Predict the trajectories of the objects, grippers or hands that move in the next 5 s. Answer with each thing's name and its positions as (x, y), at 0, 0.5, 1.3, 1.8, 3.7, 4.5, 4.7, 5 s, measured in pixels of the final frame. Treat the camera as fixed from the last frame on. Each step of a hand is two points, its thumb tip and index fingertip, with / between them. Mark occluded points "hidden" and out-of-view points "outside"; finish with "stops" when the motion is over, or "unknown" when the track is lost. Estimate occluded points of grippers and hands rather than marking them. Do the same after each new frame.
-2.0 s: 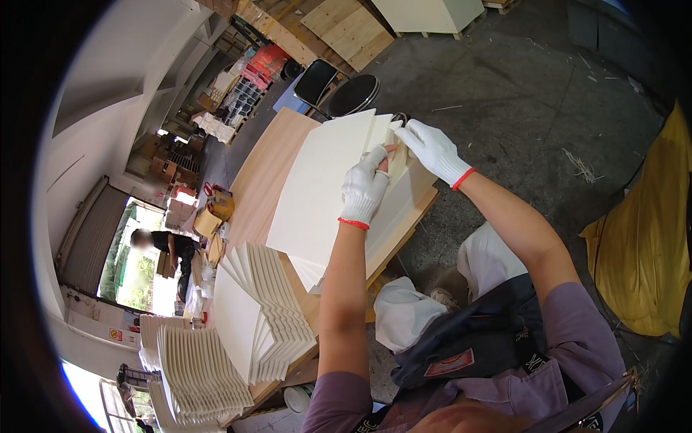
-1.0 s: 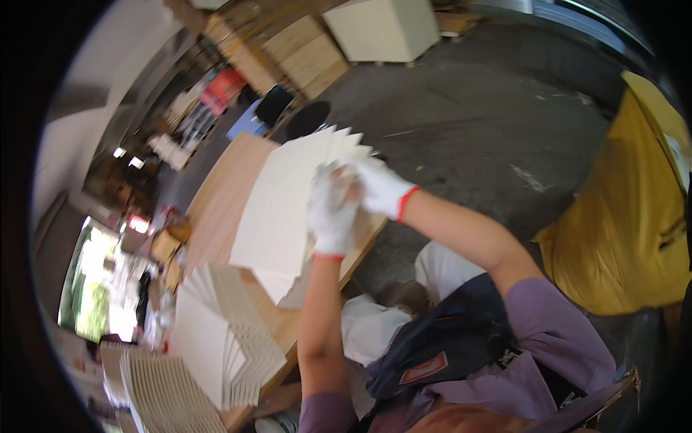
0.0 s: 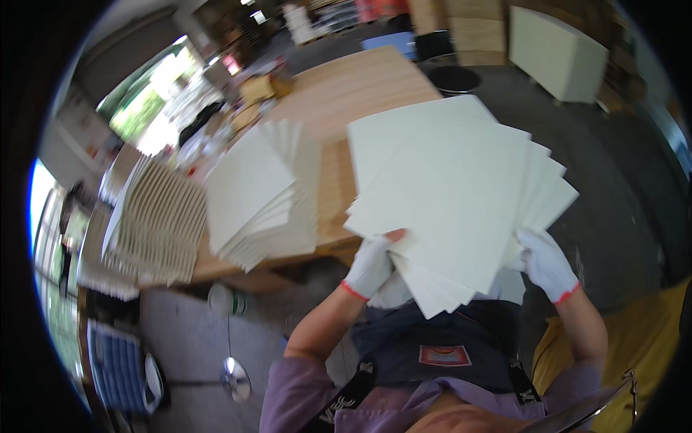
fanned batch of white paper sheets: (446, 200) (239, 137) (247, 178) stops
left hand: (401, 232)/(400, 217) (215, 218)/(217, 204) (220, 246)/(228, 232) (459, 199)/(466, 185) (491, 152)/(495, 137) (491, 152)/(494, 140) stops
right hand: (519, 233)/(510, 226) (301, 173)/(302, 182) (314, 200)/(308, 214) (534, 151)/(536, 158) (514, 134)/(511, 149) stops

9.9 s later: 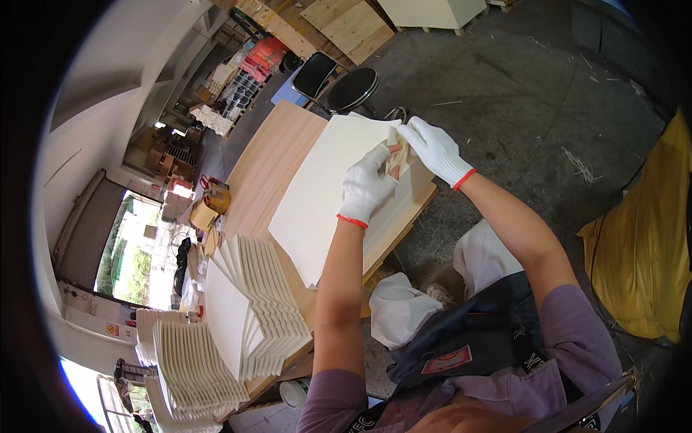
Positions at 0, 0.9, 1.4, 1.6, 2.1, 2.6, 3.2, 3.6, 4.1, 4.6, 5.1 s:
right hand: (401, 129)/(410, 138) (397, 131)/(399, 135) (400, 130)/(401, 134) (401, 130)/(403, 132) (399, 132)/(405, 136) (400, 131)/(408, 136) (413, 132)/(427, 138) (408, 150)/(421, 142) (401, 131)/(403, 138) stops

